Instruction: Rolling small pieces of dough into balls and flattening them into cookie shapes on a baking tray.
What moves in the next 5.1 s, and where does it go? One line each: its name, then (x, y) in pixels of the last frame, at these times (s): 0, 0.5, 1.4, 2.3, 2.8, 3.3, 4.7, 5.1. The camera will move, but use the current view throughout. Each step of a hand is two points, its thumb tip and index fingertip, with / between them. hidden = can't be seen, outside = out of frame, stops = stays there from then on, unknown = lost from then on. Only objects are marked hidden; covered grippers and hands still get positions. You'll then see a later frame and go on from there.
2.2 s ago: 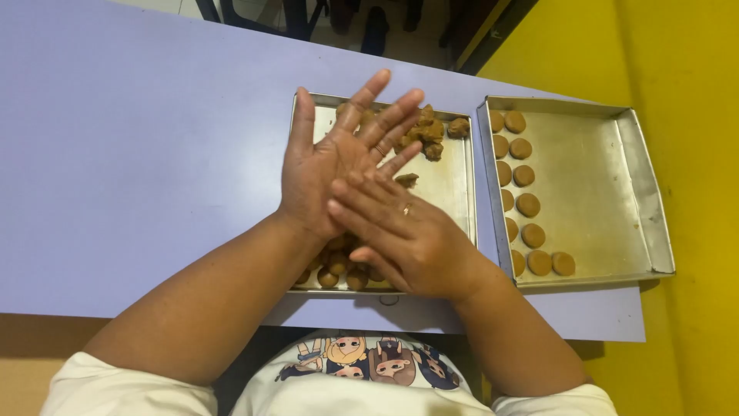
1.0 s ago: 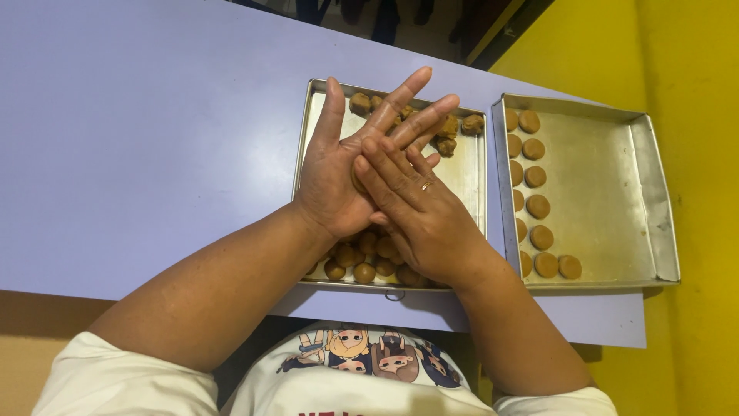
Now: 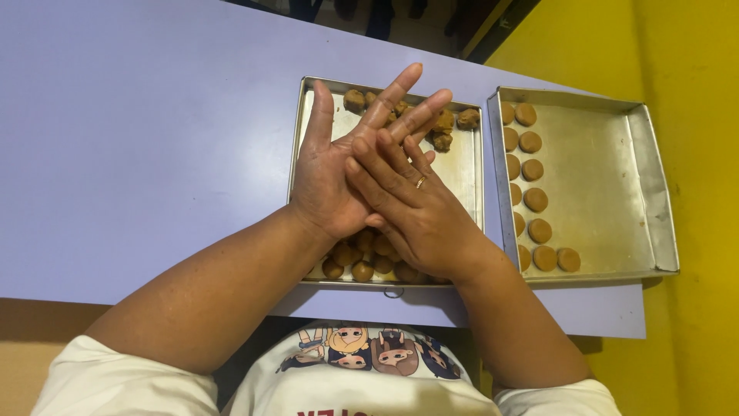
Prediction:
brown cookie dough piece: (360, 177) (365, 178) (465, 173) (560, 227) stops
brown cookie dough piece: (468, 119) (468, 119) (468, 119) (468, 119) (468, 119) (464, 127) (408, 132) (411, 132)
left hand: (317, 82)/(415, 69) (314, 81)/(421, 71) (311, 82)/(408, 65) (299, 74)/(373, 58) (291, 74)/(355, 56) (314, 79)/(371, 67) (402, 131)/(411, 116) (404, 130)/(412, 113)
right hand: (368, 215)/(350, 166) (394, 206)/(381, 145) (464, 184)/(467, 161) (573, 204)/(565, 191) (504, 138)/(475, 118) (478, 133)/(464, 132) (434, 159)/(422, 150) (432, 179)/(408, 163)

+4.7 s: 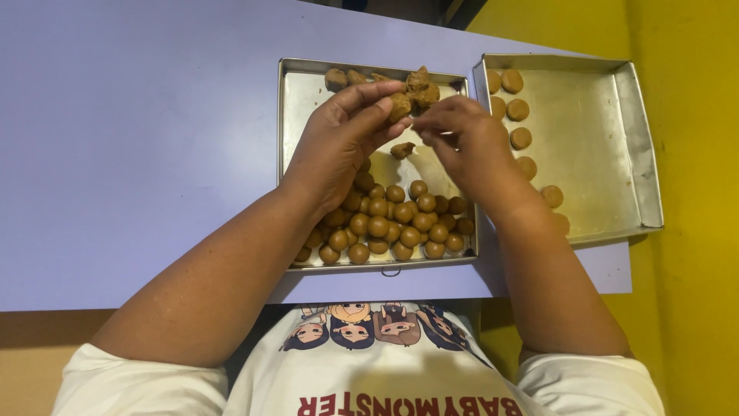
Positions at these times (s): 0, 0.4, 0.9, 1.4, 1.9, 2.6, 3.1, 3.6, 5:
brown cookie dough piece: (397, 107) (400, 107) (406, 113) hidden hidden hidden hidden hidden (356, 137)
left hand: (390, 105)/(399, 87) (392, 104)/(399, 85) (392, 98)/(406, 90) (338, 71)/(411, 81) (296, 60)/(397, 46) (312, 64)/(408, 52) (266, 50)/(370, 13) (284, 56)/(373, 26) (279, 53)/(378, 25)
right hand: (424, 132)/(412, 123) (423, 152)/(398, 138) (415, 134)/(413, 112) (393, 150)/(368, 126) (363, 169)/(352, 124) (351, 185)/(338, 143) (364, 183)/(351, 140) (342, 225)/(325, 184) (368, 181)/(364, 137)

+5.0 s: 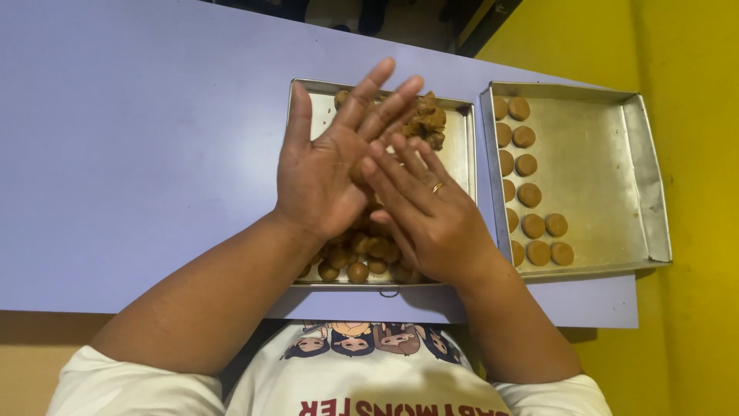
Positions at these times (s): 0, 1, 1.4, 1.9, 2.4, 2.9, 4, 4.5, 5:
brown cookie dough piece: (360, 173) hidden hidden (359, 175) hidden hidden (352, 189) (362, 184) (370, 209)
left hand: (293, 86)/(388, 62) (338, 101)/(433, 102) (338, 98)/(425, 98) (289, 85)/(386, 58) (319, 96)/(408, 81) (311, 92)/(414, 80) (315, 93)/(417, 81) (318, 95)/(417, 83) (328, 105)/(428, 90)
right hand: (372, 209)/(370, 167) (354, 224)/(351, 174) (357, 223)/(348, 173) (370, 218)/(370, 171) (340, 260)/(323, 215) (361, 220)/(351, 176) (371, 215)/(357, 170) (370, 228)/(347, 181) (376, 215)/(374, 195)

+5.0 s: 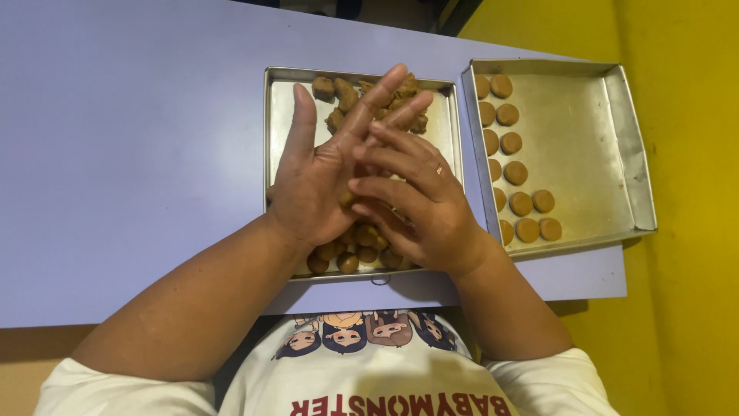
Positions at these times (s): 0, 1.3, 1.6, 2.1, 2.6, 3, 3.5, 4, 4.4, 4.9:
brown cookie dough piece: (349, 198) (536, 174) stops
brown cookie dough piece: (413, 104) (413, 104) (413, 104) (432, 94) (342, 167) (326, 170) hidden hidden hidden hidden
left hand: (297, 92)/(401, 71) (270, 73)/(348, 46) (276, 77)/(349, 53) (305, 82)/(356, 62) (320, 91)/(386, 82) (312, 85)/(379, 77) (373, 188)/(351, 101) (277, 177)/(325, 72) (280, 106)/(405, 62) (280, 110)/(403, 67)
right hand: (357, 203)/(352, 183) (551, 142)/(546, 131) (433, 119)/(440, 94) (435, 87)/(432, 65) (355, 170)/(351, 143) (364, 183)/(333, 152) (316, 241)/(277, 134) (319, 290)/(286, 163) (344, 310)/(296, 179) (346, 368)/(257, 244)

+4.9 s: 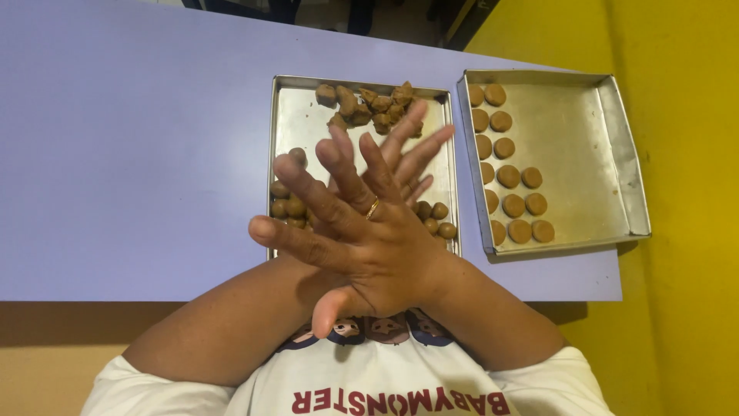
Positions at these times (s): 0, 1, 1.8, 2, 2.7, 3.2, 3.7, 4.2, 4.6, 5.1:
brown cookie dough piece: hidden hidden hidden hidden (382, 216) (352, 209) (355, 217) (361, 219) (368, 219) (370, 223)
left hand: (290, 115)/(402, 79) (316, 119)/(420, 88) (324, 143)/(411, 97) (315, 209)/(347, 108) (327, 129)/(415, 110) (302, 120)/(391, 92) (315, 129)/(400, 106) (321, 132)/(409, 111) (324, 134)/(410, 112) (325, 134)/(415, 114)
right hand: (340, 348)/(265, 232) (357, 229)/(343, 108) (356, 247)/(334, 123) (341, 277)/(297, 157) (422, 220)/(375, 95) (370, 272)/(358, 204) (387, 264)/(359, 209) (380, 257)/(369, 206) (384, 258)/(365, 211) (391, 253)/(375, 207)

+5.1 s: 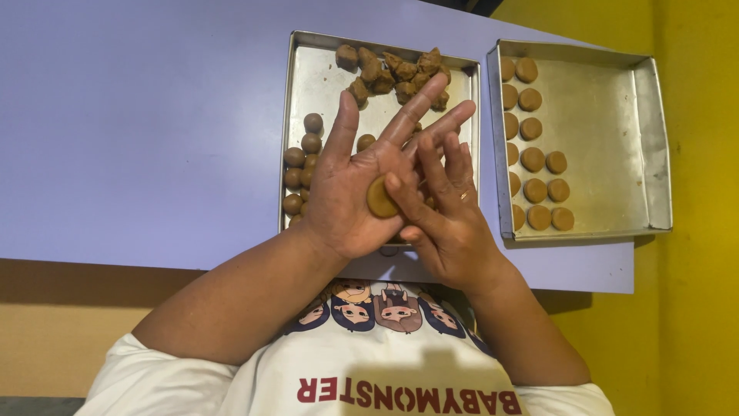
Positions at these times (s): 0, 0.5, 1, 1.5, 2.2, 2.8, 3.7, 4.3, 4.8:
brown cookie dough piece: (386, 196) (386, 199) (390, 202) (392, 206) (393, 227) (576, 119) (550, 132) stops
left hand: (344, 94)/(442, 79) (345, 95)/(445, 79) (347, 105)/(441, 86) (349, 109)/(443, 88) (360, 118)/(453, 90) (316, 82)/(404, 48) (310, 77)/(394, 47) stops
right hand: (405, 230)/(391, 180) (404, 227)/(398, 180) (406, 241)/(384, 194) (403, 247)/(383, 201) (403, 235)/(403, 226) (578, 114)/(587, 100) (568, 122)/(556, 112) (569, 165)/(539, 134) (573, 158)/(541, 127)

